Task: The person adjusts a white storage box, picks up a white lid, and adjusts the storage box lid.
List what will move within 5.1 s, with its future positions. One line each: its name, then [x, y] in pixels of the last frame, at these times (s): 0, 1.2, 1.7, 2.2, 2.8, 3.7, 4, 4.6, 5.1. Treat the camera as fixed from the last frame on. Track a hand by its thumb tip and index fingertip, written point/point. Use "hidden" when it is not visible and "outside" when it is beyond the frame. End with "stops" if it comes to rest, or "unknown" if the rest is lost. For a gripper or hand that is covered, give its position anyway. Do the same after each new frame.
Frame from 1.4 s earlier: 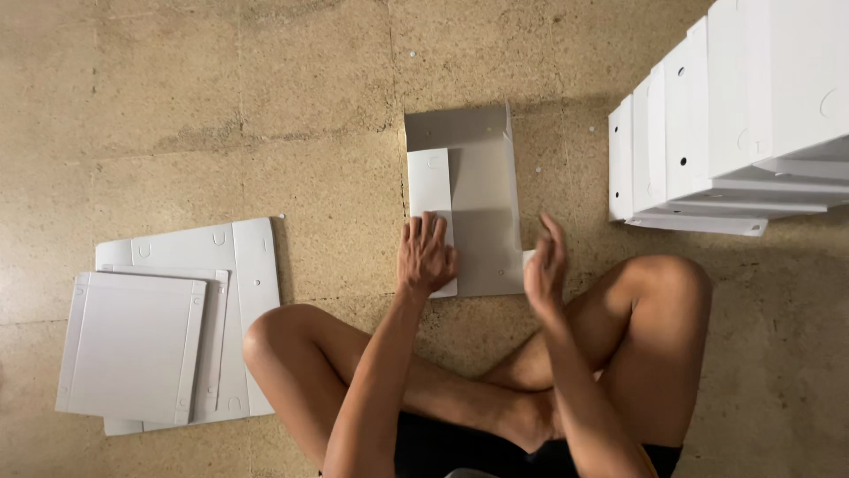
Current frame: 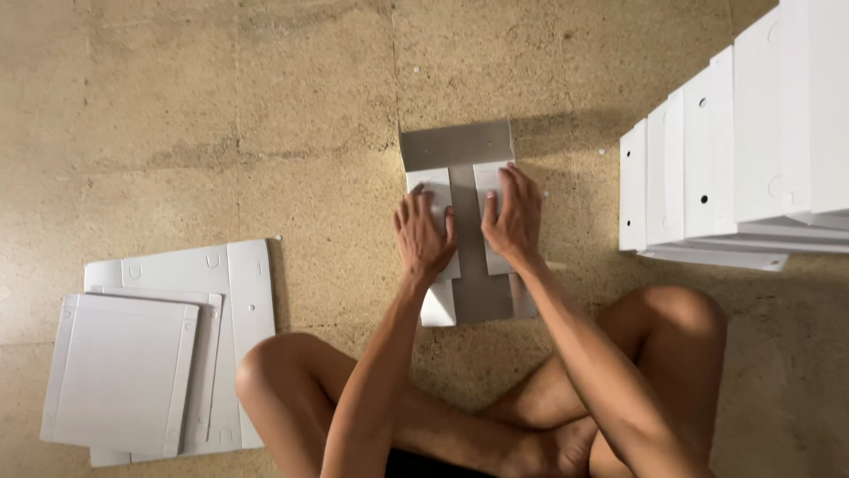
white folding cardboard box with grey interior: [464, 228] [465, 210] [468, 224] [472, 255] [471, 282] [468, 266] [469, 267] [471, 269] [467, 264]
left hand: [451, 210]/[434, 192] [384, 195]/[379, 170] [417, 154]/[391, 129] [384, 194]/[399, 177] [450, 266]/[446, 227] [378, 208]/[365, 217] [384, 229]/[348, 208] [408, 258]/[381, 233] [442, 201]/[435, 159]
right hand: [489, 193]/[498, 169] [547, 170]/[572, 127] [508, 128]/[510, 106] [529, 168]/[514, 165] [486, 256]/[479, 216] [539, 193]/[579, 172] [535, 231]/[565, 211] [535, 222]/[536, 203] [533, 221]/[542, 212]

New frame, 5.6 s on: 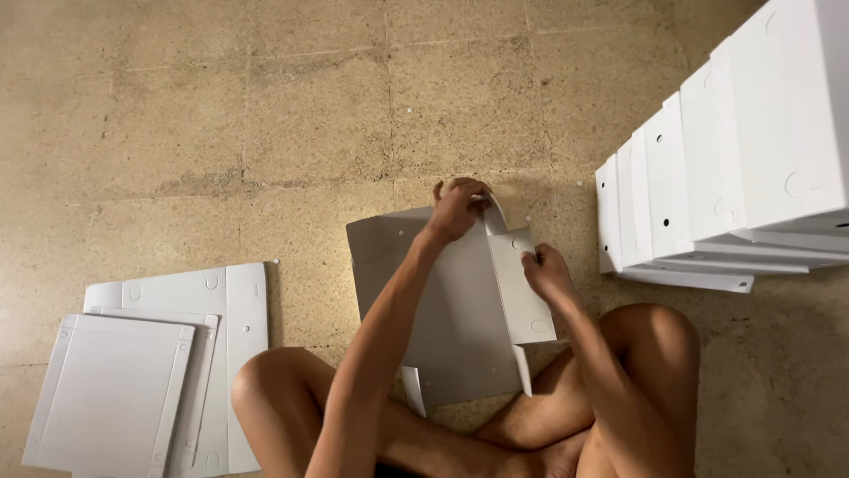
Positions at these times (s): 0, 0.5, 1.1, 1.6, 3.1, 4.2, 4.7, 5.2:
white folding cardboard box with grey interior: [454, 299] [437, 323] [434, 312] [433, 312] [429, 304] [426, 300] [428, 301] [430, 313]
left hand: [492, 204]/[490, 199] [491, 254]/[483, 253] [478, 247]/[479, 240] [480, 249]/[480, 249] [478, 247]/[476, 235] [497, 258]/[477, 224] [498, 265]/[488, 231] [373, 236]/[387, 230]
right hand: [525, 256]/[527, 263] [495, 237]/[495, 240] [489, 236]/[489, 253] [480, 239]/[483, 251] [487, 241]/[484, 248] [471, 248]/[478, 230] [475, 237]/[479, 252] [479, 236]/[476, 252]

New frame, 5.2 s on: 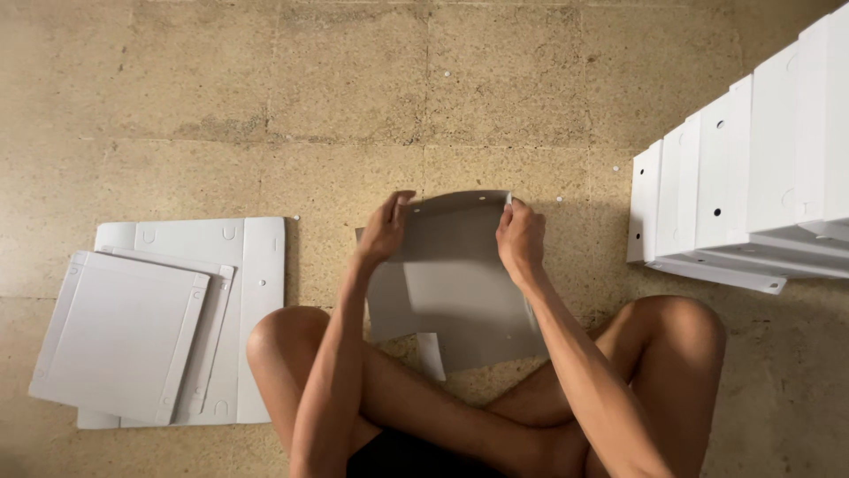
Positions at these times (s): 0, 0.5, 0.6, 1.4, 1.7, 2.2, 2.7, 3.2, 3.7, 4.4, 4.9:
white folding cardboard box with grey interior: [454, 281] [477, 280] [477, 280] [466, 278] [459, 270] [440, 246] [437, 237] [439, 237] [440, 236] stops
left hand: [403, 197]/[416, 193] [398, 231]/[389, 213] [422, 234]/[418, 206] [543, 240]/[549, 236] [533, 242]/[546, 241] [514, 265]/[503, 231] [531, 277]/[513, 257] [530, 279]/[514, 262] [509, 268]/[507, 267] [505, 245]/[504, 258] [502, 250]/[507, 265]
right hand: [512, 208]/[506, 224] [556, 206]/[553, 213] [590, 241]/[591, 255] [571, 286]/[569, 274] [551, 277]/[560, 259] [519, 261]/[518, 265] [510, 250]/[507, 260] [513, 243]/[511, 257] [520, 246]/[518, 254] [508, 247]/[506, 256] [504, 247]/[507, 260]

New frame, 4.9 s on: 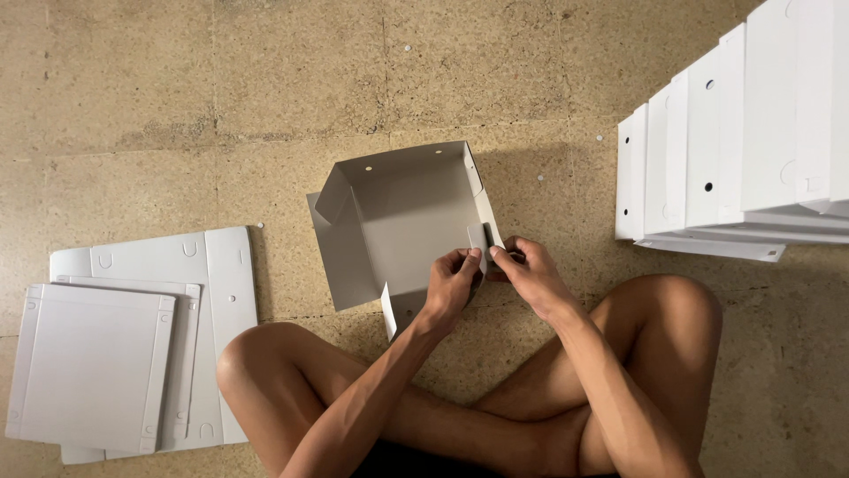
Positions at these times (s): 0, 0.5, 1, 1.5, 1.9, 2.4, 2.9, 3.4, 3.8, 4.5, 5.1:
white folding cardboard box with grey interior: [411, 234] [411, 230] [405, 230] [405, 229] [405, 223] [426, 207] [431, 207] [435, 211] [453, 224] [457, 241] [457, 238]
left hand: [478, 248]/[484, 263] [479, 245]/[481, 262] [480, 240]/[486, 254] [484, 253]/[478, 239] [478, 256]/[487, 235] [488, 252]/[493, 247] [426, 265]/[427, 242] [409, 245]/[412, 229] [414, 278]/[398, 264] [424, 256]/[374, 224] [413, 252]/[373, 219]
right hand: [478, 247]/[483, 261] [477, 250]/[479, 257] [491, 259]/[488, 266] [494, 250]/[485, 258] [484, 256]/[482, 258] [481, 255]/[484, 249] [498, 252]/[509, 253] [499, 270]/[504, 275] [472, 315]/[488, 329] [414, 307]/[398, 265] [414, 302]/[393, 262]

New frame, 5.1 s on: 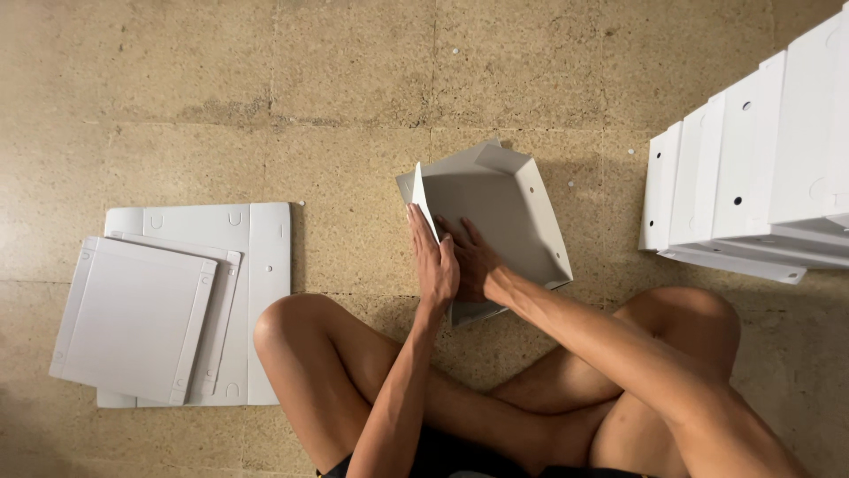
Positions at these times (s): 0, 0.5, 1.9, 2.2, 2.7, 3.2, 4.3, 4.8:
white folding cardboard box with grey interior: [488, 230] [490, 229] [490, 235] [490, 238] [478, 239] [461, 270] [454, 271] [452, 269]
left hand: [447, 238]/[413, 203] [417, 219]/[425, 211] [431, 252]/[404, 231] [433, 247]/[406, 228] [423, 269]/[393, 228] [421, 209]/[438, 192] [493, 206]/[498, 218] [497, 208]/[499, 220]
right hand: [440, 288]/[424, 248] [441, 278]/[424, 240] [451, 257]/[447, 251] [447, 256]/[442, 256] [459, 218]/[459, 224] [485, 193]/[485, 177] [507, 206]/[505, 219] [502, 213]/[503, 222]

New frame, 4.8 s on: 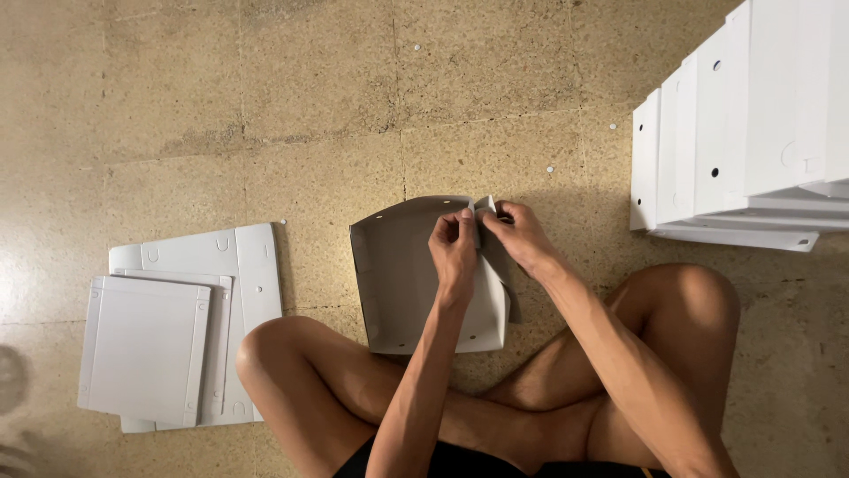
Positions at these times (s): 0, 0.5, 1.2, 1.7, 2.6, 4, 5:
white folding cardboard box with grey interior: [428, 276] [417, 278] [411, 275] [404, 273] [399, 264] [400, 253] [426, 257]
left hand: [467, 209]/[472, 221] [467, 218]/[473, 225] [463, 230]/[468, 228] [459, 229]/[469, 228] [459, 225]/[466, 212] [466, 227]/[469, 223] [368, 216]/[383, 204]
right hand: [473, 214]/[476, 222] [482, 219]/[485, 240] [475, 224]/[482, 241] [474, 217]/[472, 230] [461, 216]/[460, 226] [474, 215]/[475, 235] [471, 201]/[464, 180]

